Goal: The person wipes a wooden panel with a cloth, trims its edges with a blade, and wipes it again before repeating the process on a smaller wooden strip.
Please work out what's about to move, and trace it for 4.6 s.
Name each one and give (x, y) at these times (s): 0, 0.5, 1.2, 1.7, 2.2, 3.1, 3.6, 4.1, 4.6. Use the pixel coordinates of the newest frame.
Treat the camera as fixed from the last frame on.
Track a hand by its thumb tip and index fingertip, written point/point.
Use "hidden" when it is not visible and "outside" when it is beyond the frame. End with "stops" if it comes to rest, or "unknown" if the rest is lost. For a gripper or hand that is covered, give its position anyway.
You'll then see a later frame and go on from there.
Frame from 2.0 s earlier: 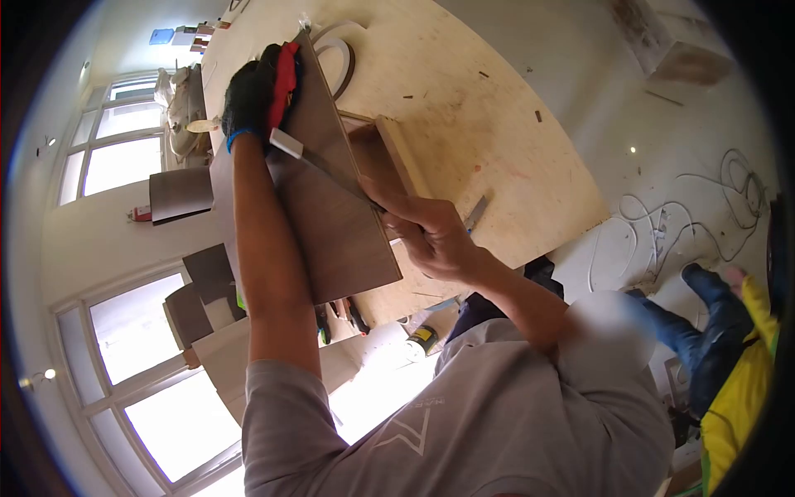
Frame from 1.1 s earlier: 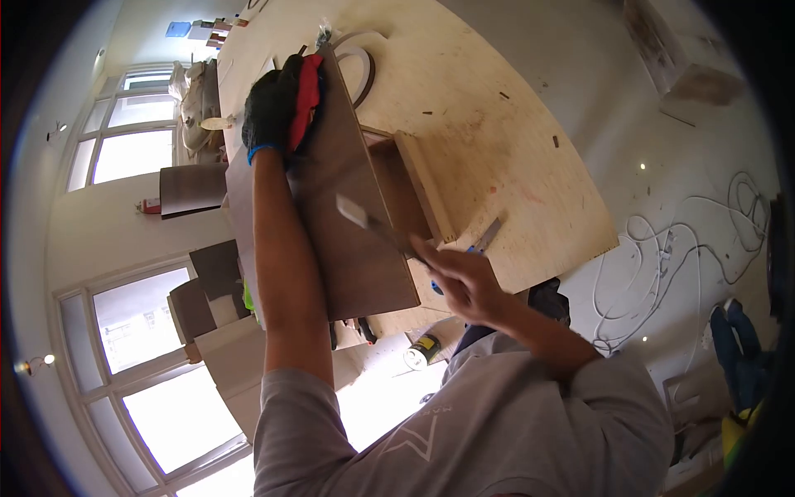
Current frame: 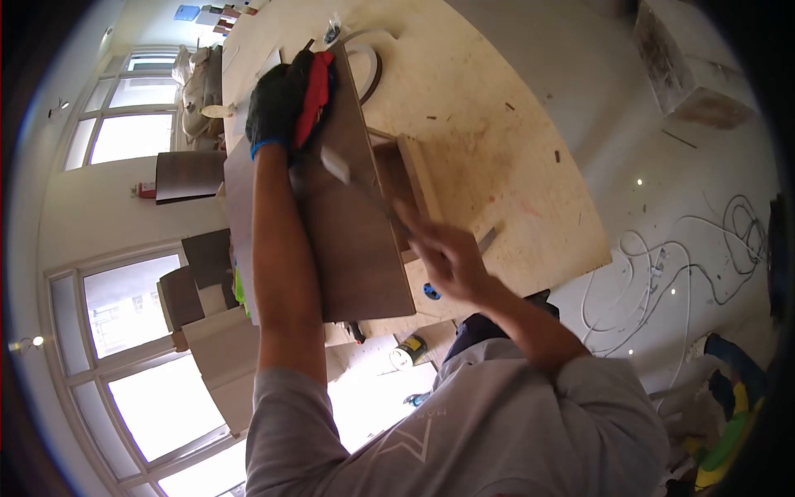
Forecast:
brown wooden panel: (328, 211) (327, 212) (321, 211) (318, 208) (315, 206) (312, 196) (305, 210) (240, 258) (285, 224)
metal file with white handle: (397, 221) (400, 224) (413, 205) (386, 130) (369, 96) (400, 79) (558, 218) (287, 278) (335, 85)
red and blue cloth: (314, 97) (315, 97) (311, 102) (310, 101) (311, 103) (313, 103) (292, 131) (298, 298) (309, 100)
left hand: (306, 55)/(296, 74) (303, 58)/(296, 74) (303, 58)/(294, 73) (304, 60)/(298, 75) (300, 57)/(294, 77) (304, 53)/(293, 72) (254, 78)/(265, 84) (227, 268)/(205, 249) (326, 323)/(273, 300)
right hand: (415, 240)/(400, 205) (411, 236)/(400, 200) (414, 206)/(402, 169) (397, 155)/(387, 123) (372, 102)/(362, 73) (391, 65)/(386, 39) (552, 225)/(561, 179) (306, 322)/(291, 276) (315, 97)/(328, 74)

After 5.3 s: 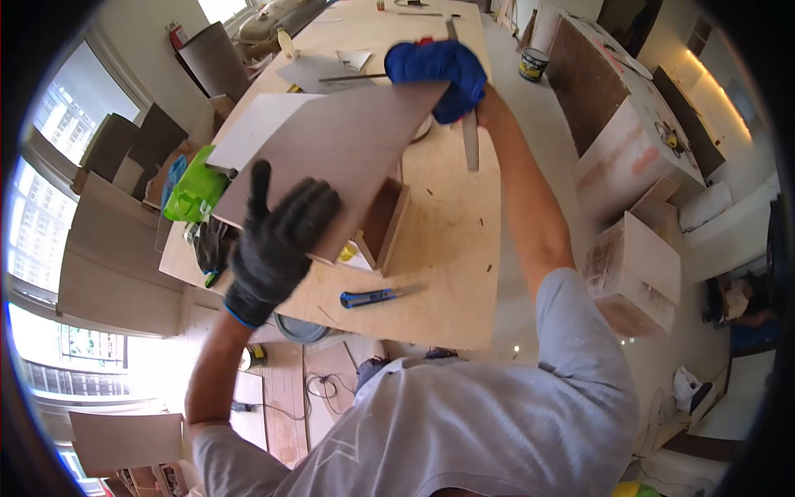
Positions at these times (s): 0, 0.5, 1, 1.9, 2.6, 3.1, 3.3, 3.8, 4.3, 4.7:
brown wooden panel: (333, 162) (472, 43) (481, 227) (448, 218) (454, 218) (415, 228) (412, 226) (403, 235) (377, 243) (424, 226)
metal file with white handle: (467, 106) hidden (549, 131) (512, 129) (559, 113) (288, 231) (294, 178) (358, 182) (334, 192) (334, 192)
red and blue cloth: (437, 75) hidden (513, 112) (479, 112) (530, 99) (299, 243) (307, 240) stops
left hand: (306, 229)/(330, 197) (364, 135)/(328, 78) (446, 314)/(433, 275) (424, 299)/(407, 257) (424, 299)/(404, 256) (419, 298)/(397, 253) (420, 296)/(397, 254) (414, 295)/(390, 251) (402, 293)/(378, 246) (418, 296)/(400, 253)

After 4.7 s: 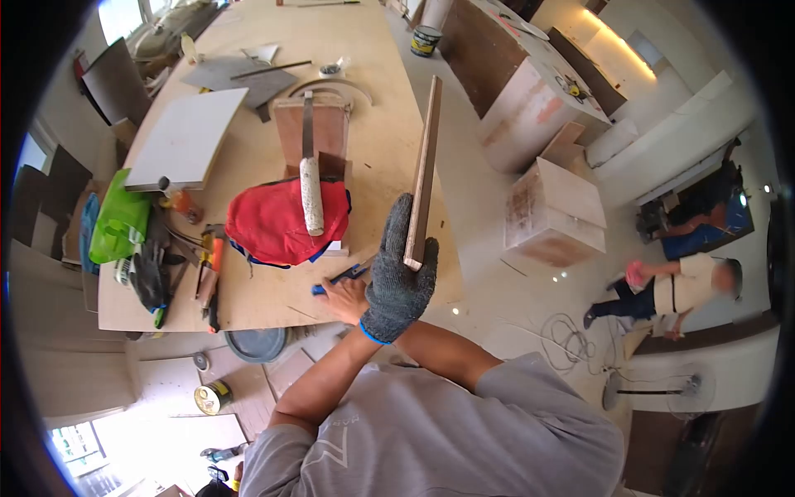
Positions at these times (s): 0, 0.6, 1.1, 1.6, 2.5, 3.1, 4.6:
brown wooden panel: (424, 174) (447, 181) (445, 173) (433, 163) (450, 179) stops
blue utility knife: (340, 280) (367, 351) (514, 358) (412, 326) (455, 80) (497, 244) (498, 279)
left hand: (431, 243)/(407, 203) (443, 246)/(417, 208) (442, 243)/(417, 202) (429, 266)/(413, 233) (440, 248)/(413, 211) (462, 247)/(433, 206) (459, 250)/(436, 204)
right hand: (319, 300)/(327, 283) (364, 348)/(354, 322) (516, 387)/(504, 347) (426, 321)/(415, 285) (464, 95)/(460, 67) (510, 264)/(488, 244) (504, 295)/(468, 279)

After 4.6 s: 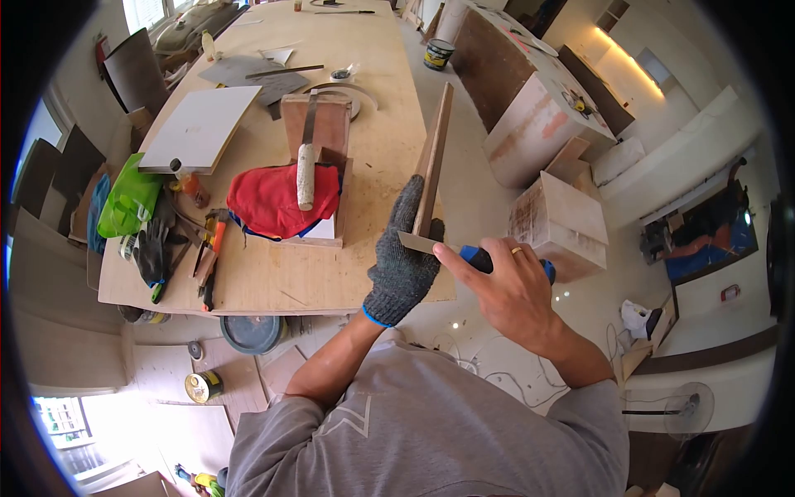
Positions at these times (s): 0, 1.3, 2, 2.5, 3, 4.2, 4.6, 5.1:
blue utility knife: (475, 257) (472, 260) (474, 268) (473, 270) (473, 264) (478, 247) (479, 225) (476, 228)
right hand: (479, 272)/(440, 249) (469, 279)/(437, 246) (464, 286)/(443, 248) (463, 290)/(442, 249) (465, 281)/(443, 245) (469, 260)/(448, 227) (468, 241)/(446, 210) (463, 242)/(444, 213)

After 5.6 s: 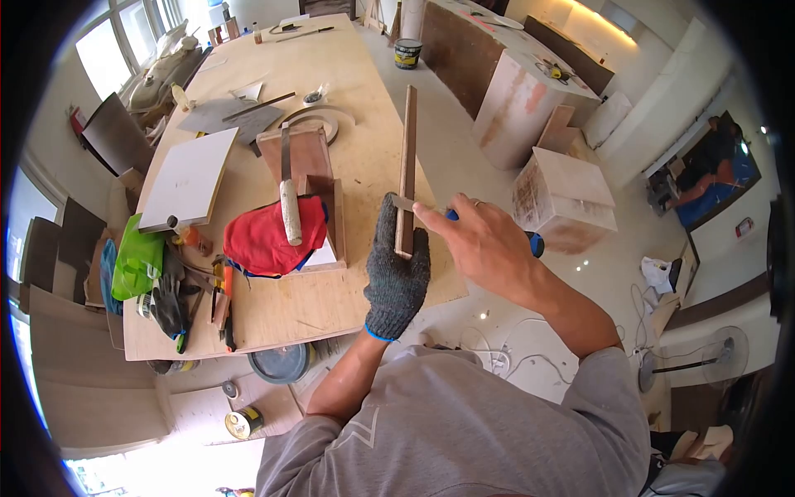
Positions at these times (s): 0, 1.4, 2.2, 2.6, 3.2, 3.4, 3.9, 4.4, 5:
blue utility knife: (457, 217) (452, 177) (455, 160) (455, 157) (453, 147) (451, 144) (454, 137) (450, 124) (452, 114)
right hand: (451, 234)/(421, 209) (445, 185)/(421, 165) (446, 167)/(424, 151) (450, 169)/(425, 147) (436, 151)/(417, 138) (435, 150)/(415, 135) (432, 140)/(417, 129) (429, 126)/(416, 115) (428, 113)/(416, 103)

